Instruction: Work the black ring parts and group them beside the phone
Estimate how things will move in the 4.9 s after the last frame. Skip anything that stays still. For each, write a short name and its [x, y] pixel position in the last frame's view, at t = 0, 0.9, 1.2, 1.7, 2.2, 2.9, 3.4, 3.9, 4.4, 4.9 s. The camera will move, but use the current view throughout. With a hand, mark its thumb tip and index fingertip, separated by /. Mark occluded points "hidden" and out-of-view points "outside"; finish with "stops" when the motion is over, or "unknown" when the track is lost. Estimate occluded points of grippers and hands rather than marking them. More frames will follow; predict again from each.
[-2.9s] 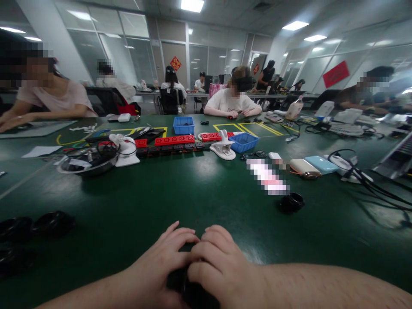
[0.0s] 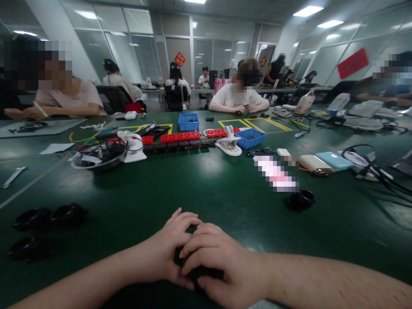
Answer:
black ring assembly: [197, 260] [199, 240] [198, 247] [199, 250] [197, 242] [194, 255] [197, 243] [196, 252] [196, 249] [197, 247]
left hand: [190, 287]/[208, 253] [197, 252]/[197, 226] [194, 264]/[203, 240] [198, 284]/[200, 222] [196, 254]/[193, 237] [194, 283]/[204, 221] [194, 250]/[196, 230] [188, 264]/[207, 236] [191, 267]/[207, 235] [200, 274]/[201, 228]
right hand: [205, 279]/[186, 280] [193, 252]/[188, 238] [199, 265]/[183, 261] [197, 271]/[182, 252] [194, 259]/[183, 242] [195, 270]/[183, 259] [191, 254]/[185, 240] [197, 269]/[181, 260] [193, 274]/[181, 259] [185, 279]/[186, 235]

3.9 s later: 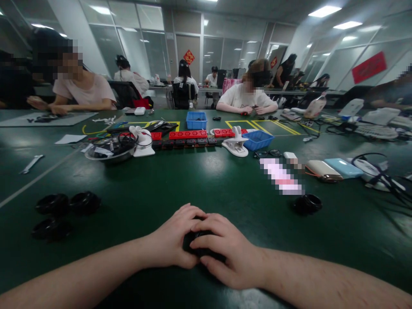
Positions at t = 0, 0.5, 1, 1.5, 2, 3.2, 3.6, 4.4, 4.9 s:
black ring assembly: [203, 245] [203, 243] [203, 241] [202, 247] [203, 255] [199, 253] [200, 245] [203, 247] [198, 253]
left hand: [194, 256]/[213, 232] [197, 260]/[213, 231] [205, 266]/[207, 224] [198, 263]/[206, 242] [194, 276]/[213, 231] [195, 272]/[215, 234] [201, 257]/[208, 229] [204, 262]/[203, 234] [197, 271]/[215, 249]
right hand: [205, 260]/[191, 251] [201, 265]/[190, 250] [193, 269]/[194, 228] [204, 261]/[186, 251] [201, 272]/[185, 254] [202, 274]/[184, 265] [197, 261]/[189, 242] [205, 263]/[190, 255] [207, 284]/[187, 279]

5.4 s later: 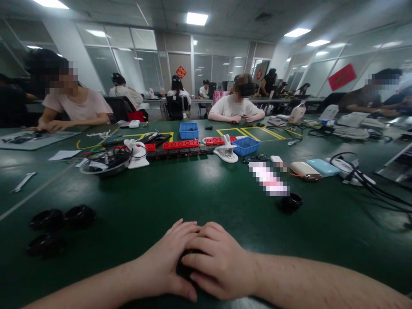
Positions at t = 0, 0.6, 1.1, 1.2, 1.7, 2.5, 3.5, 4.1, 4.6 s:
black ring assembly: [195, 266] [192, 256] [195, 269] [198, 259] [196, 247] [197, 254] [193, 264] [197, 251] [196, 263]
left hand: [191, 298]/[206, 235] [187, 272]/[199, 255] [188, 294]/[211, 243] [195, 276]/[207, 233] [193, 257]/[200, 241] [198, 272]/[203, 230] [190, 291]/[210, 244] [195, 269]/[199, 247] [191, 285]/[209, 243]
right hand: [192, 279]/[185, 266] [198, 276]/[183, 268] [199, 285]/[181, 277] [197, 268]/[183, 256] [201, 259]/[186, 254] [194, 264]/[188, 257] [195, 287]/[186, 284] [193, 273]/[190, 254] [201, 279]/[188, 279]

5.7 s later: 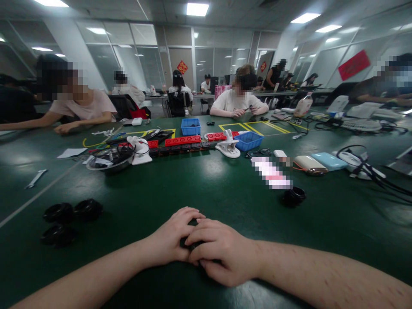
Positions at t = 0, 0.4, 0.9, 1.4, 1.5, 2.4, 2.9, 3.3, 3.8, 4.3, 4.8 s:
black ring assembly: [198, 245] [196, 242] [198, 244] [195, 255] [196, 249] [195, 256] [199, 240] [198, 236] [196, 253] [197, 238] [193, 251]
left hand: [199, 263]/[207, 240] [202, 270]/[202, 229] [194, 262]/[205, 240] [188, 281]/[211, 227] [194, 274]/[206, 217] [188, 282]/[207, 255] [198, 263]/[201, 212] [196, 246]/[200, 229] [189, 272]/[205, 242] [195, 249]/[201, 230] [184, 271]/[204, 251]
right hand: [204, 263]/[193, 268] [196, 255]/[187, 245] [198, 261]/[185, 249] [195, 271]/[180, 264] [195, 258]/[182, 248] [199, 284]/[182, 288] [197, 247]/[189, 234] [197, 244]/[189, 230] [197, 272]/[183, 268] [197, 248]/[186, 236] [198, 274]/[183, 268]

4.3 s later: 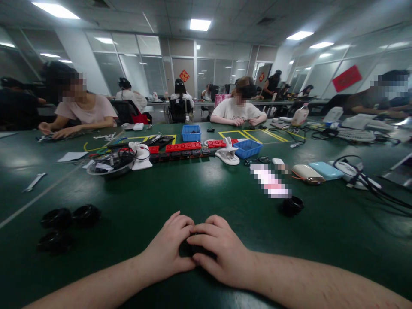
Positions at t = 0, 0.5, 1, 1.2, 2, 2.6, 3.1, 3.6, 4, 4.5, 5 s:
black ring assembly: [196, 247] [191, 261] [195, 250] [193, 248] [196, 250] [194, 255] [193, 256] [196, 251] [192, 272] [195, 256] [194, 254]
left hand: [194, 258]/[200, 239] [182, 282]/[203, 260] [195, 260]/[201, 238] [192, 270]/[203, 245] [193, 272]/[201, 228] [191, 283]/[205, 254] [191, 286]/[206, 228] [197, 263]/[202, 240] [188, 287]/[202, 276] [192, 282]/[202, 226] [188, 272]/[205, 244]
right hand: [196, 257]/[186, 245] [196, 284]/[182, 279] [194, 261]/[184, 248] [197, 268]/[183, 263] [195, 257]/[188, 237] [198, 282]/[184, 275] [195, 268]/[186, 252] [195, 264]/[189, 249] outside/[184, 299] [195, 264]/[187, 251] [196, 276]/[186, 264]

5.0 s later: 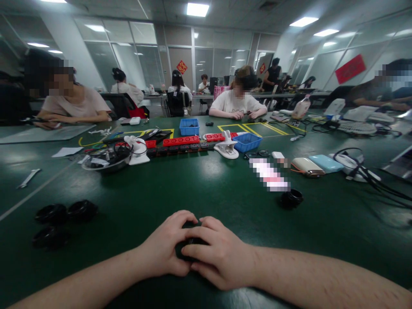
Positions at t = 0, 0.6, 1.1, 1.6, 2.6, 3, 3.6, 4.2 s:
black ring assembly: [192, 247] [193, 267] [195, 262] [194, 244] [193, 244] [194, 240] [191, 259] [193, 243]
left hand: [186, 265]/[203, 238] [181, 305]/[210, 233] [191, 301]/[206, 235] [194, 258]/[199, 235] [199, 272]/[199, 224] [195, 255]/[199, 230] [184, 284]/[208, 233] [193, 258]/[201, 233]
right hand: [193, 269]/[183, 258] [193, 290]/[179, 278] [193, 293]/[179, 277] [192, 258]/[183, 242] [190, 257]/[182, 242] [192, 254]/[182, 240] [194, 281]/[180, 277] [193, 258]/[182, 243]

